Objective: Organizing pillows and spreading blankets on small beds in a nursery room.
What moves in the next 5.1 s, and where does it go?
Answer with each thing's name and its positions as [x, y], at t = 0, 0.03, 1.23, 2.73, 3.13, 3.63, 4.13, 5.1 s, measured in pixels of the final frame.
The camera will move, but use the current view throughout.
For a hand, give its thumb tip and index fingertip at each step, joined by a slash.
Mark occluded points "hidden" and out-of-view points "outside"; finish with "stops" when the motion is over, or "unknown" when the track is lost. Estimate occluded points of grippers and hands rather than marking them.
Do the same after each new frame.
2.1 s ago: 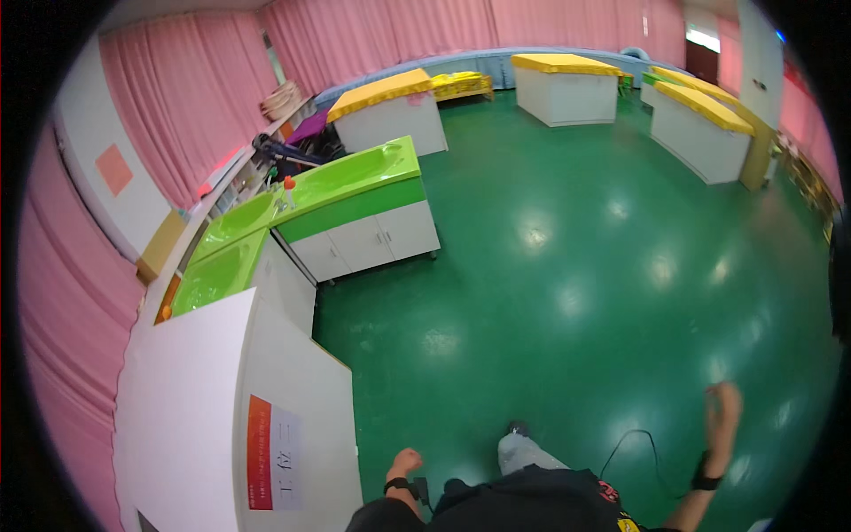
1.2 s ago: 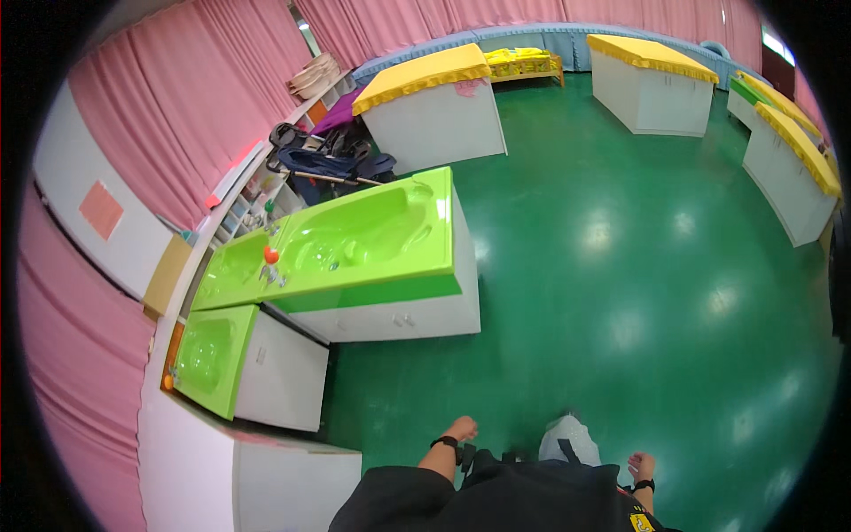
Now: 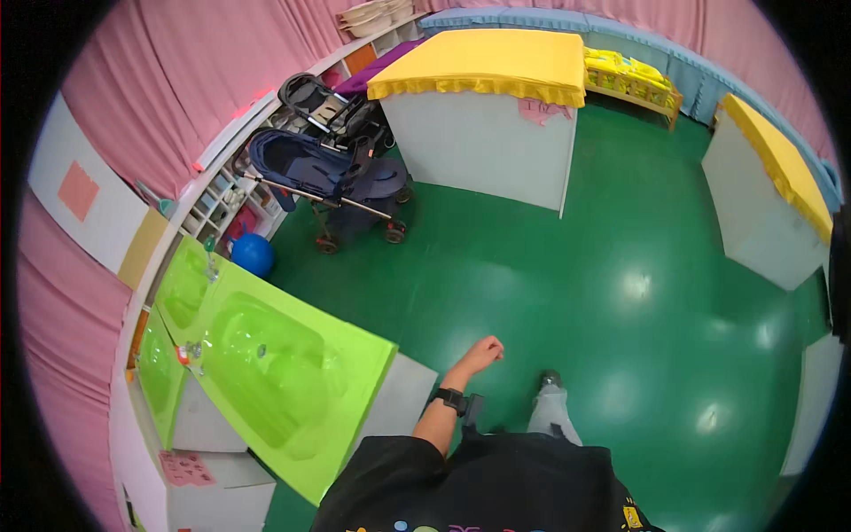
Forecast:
navy blue stroller: [323, 176] [323, 176] [323, 176] [306, 157] [307, 157] [298, 143] [291, 135] [285, 134]
left hand: [493, 349]/[495, 350] [492, 338]/[494, 339] [279, 171]/[274, 171] [240, 150]/[238, 154] [240, 147]/[238, 150] [242, 130]/[242, 133] [238, 127]/[237, 130] [236, 131]/[233, 131]
right hand: [609, 481]/[605, 480] [616, 468]/[611, 467] [480, 168]/[479, 172] [350, 168]/[359, 173] [357, 175]/[370, 176] [332, 163]/[345, 160] [322, 151]/[335, 150] [319, 151]/[330, 153]

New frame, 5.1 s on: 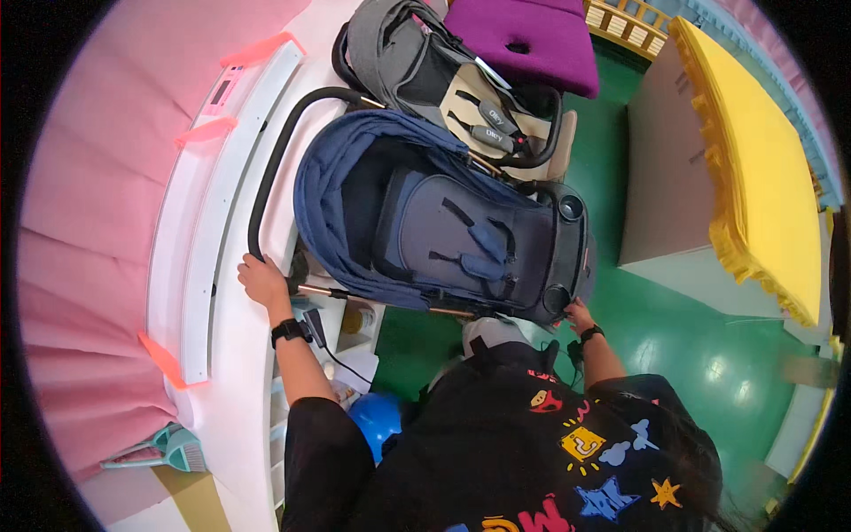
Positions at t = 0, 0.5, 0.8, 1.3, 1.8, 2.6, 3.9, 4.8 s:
gray plush monkey: [315, 400] [315, 400] [315, 400] [315, 400] [315, 400] [315, 400] [317, 382] [328, 378]
left hand: [270, 255]/[259, 259] [290, 376]/[291, 373] [378, 473]/[377, 471] [441, 497]/[442, 495] [416, 479]/[417, 478] [418, 476]/[419, 475] [331, 379]/[319, 402] [326, 381]/[318, 388]
right hand: [567, 308]/[575, 296] [579, 301]/[574, 304] [563, 321]/[557, 322] [495, 280]/[496, 284] [571, 360]/[567, 365] [556, 366]/[561, 366] [582, 370]/[579, 375] [551, 399]/[549, 396]

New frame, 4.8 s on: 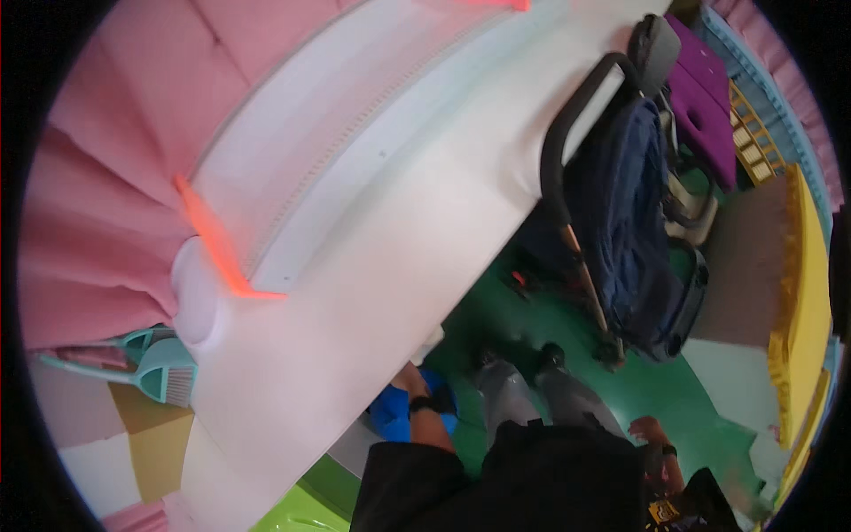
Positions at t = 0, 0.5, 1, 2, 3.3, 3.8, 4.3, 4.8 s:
gray plush monkey: [425, 343] [498, 400] [373, 273] [400, 230] stops
left hand: [414, 344]/[395, 348] [478, 404]/[459, 394] [393, 283]/[338, 263] [380, 309]/[353, 310] [682, 369]/[677, 366] [730, 356]/[729, 350] [725, 385]/[725, 379] [695, 348]/[692, 348]
right hand: [636, 433]/[632, 431] [660, 380]/[652, 382] [445, 255]/[423, 194] [510, 264]/[500, 232] [685, 485]/[684, 482] [684, 491]/[682, 491] [733, 448]/[730, 446] [771, 334]/[769, 329]

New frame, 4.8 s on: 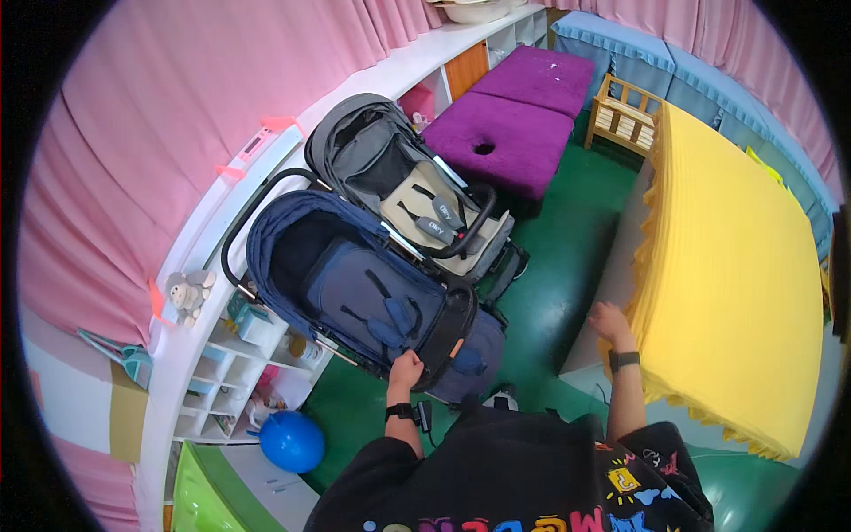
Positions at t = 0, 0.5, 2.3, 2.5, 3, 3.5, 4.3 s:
left hand: [420, 362]/[417, 362] [422, 340]/[420, 343] [543, 129]/[541, 131] [556, 121]/[554, 124] [576, 91]/[575, 92] [535, 71]/[536, 73] [657, 114]/[656, 115]
right hand: [593, 319]/[595, 314] [551, 233]/[550, 237] [707, 47]/[706, 44] [718, 62]/[719, 61] [701, 69]/[701, 70] [678, 42]/[682, 44] [711, 91]/[712, 94]

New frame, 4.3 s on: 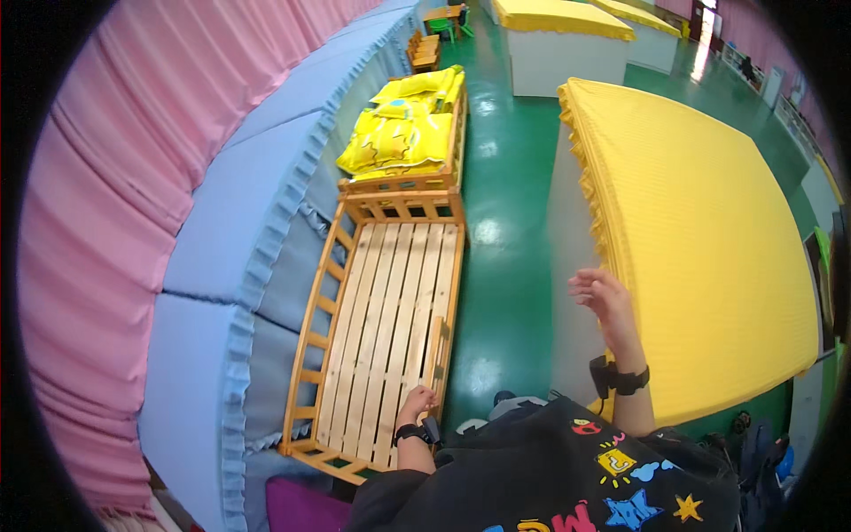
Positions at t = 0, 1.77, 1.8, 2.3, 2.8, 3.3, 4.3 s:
yellow pillow with orange stars: [396, 141] [386, 136] [382, 141] [379, 144] [393, 97] [400, 109] [408, 76]
yellow pillow with orange stars: [425, 85] [425, 85] [425, 85] [425, 85] [425, 85] [425, 85] [435, 59]
left hand: [428, 393]/[430, 393] [412, 153]/[400, 160] [410, 154]/[396, 161] [393, 147]/[400, 156] [404, 99]/[400, 106] [405, 111]/[403, 118] [408, 73]/[409, 79]
right hand: [595, 282]/[581, 274] [496, 72]/[493, 76] [498, 73]/[495, 76] [511, 73]/[511, 76] [469, 57]/[470, 60] [456, 68]/[456, 70] [441, 54]/[442, 57]

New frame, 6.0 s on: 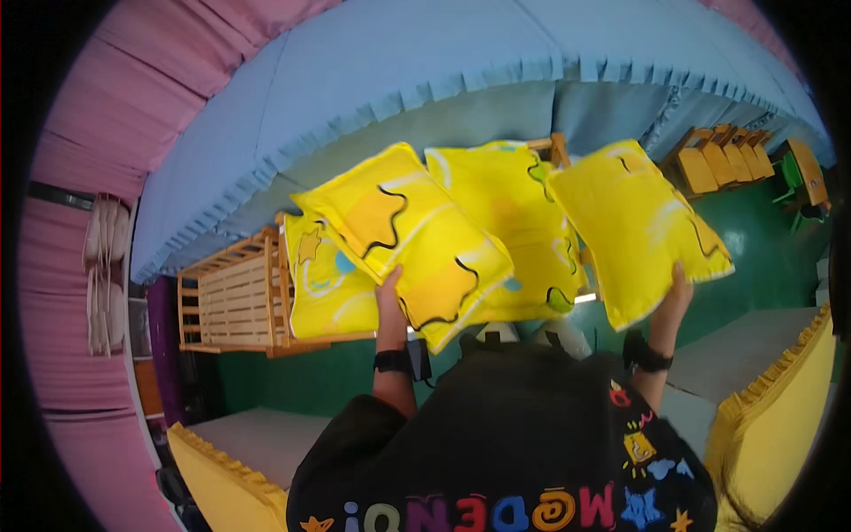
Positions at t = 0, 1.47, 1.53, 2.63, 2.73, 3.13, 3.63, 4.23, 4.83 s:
yellow pillow with orange stars: [406, 243] [637, 147] [634, 148] [705, 194] [709, 194] [715, 193] [745, 161] [743, 153] [746, 129]
yellow pillow with blue circle: hidden hidden hidden [729, 218] [731, 219] [725, 204] [718, 188] [746, 218] [749, 182]
yellow pillow with orange stars: [638, 230] [757, 200] [750, 190] [693, 160] [690, 163] [699, 157] stops
left hand: [403, 270]/[410, 263] [649, 153]/[640, 152] [646, 150]/[638, 150] [718, 211]/[711, 217] [721, 214]/[716, 217] [725, 209]/[719, 210] [753, 178]/[748, 178] [760, 213]/[752, 219] [769, 173]/[764, 175]
right hand: [681, 262]/[674, 249] [776, 233]/[773, 232] [770, 221]/[767, 220] [714, 165]/[714, 160] [709, 155]/[706, 162] [732, 169]/[725, 179] [754, 146]/[748, 148] [749, 143]/[744, 140] [764, 146]/[756, 147]

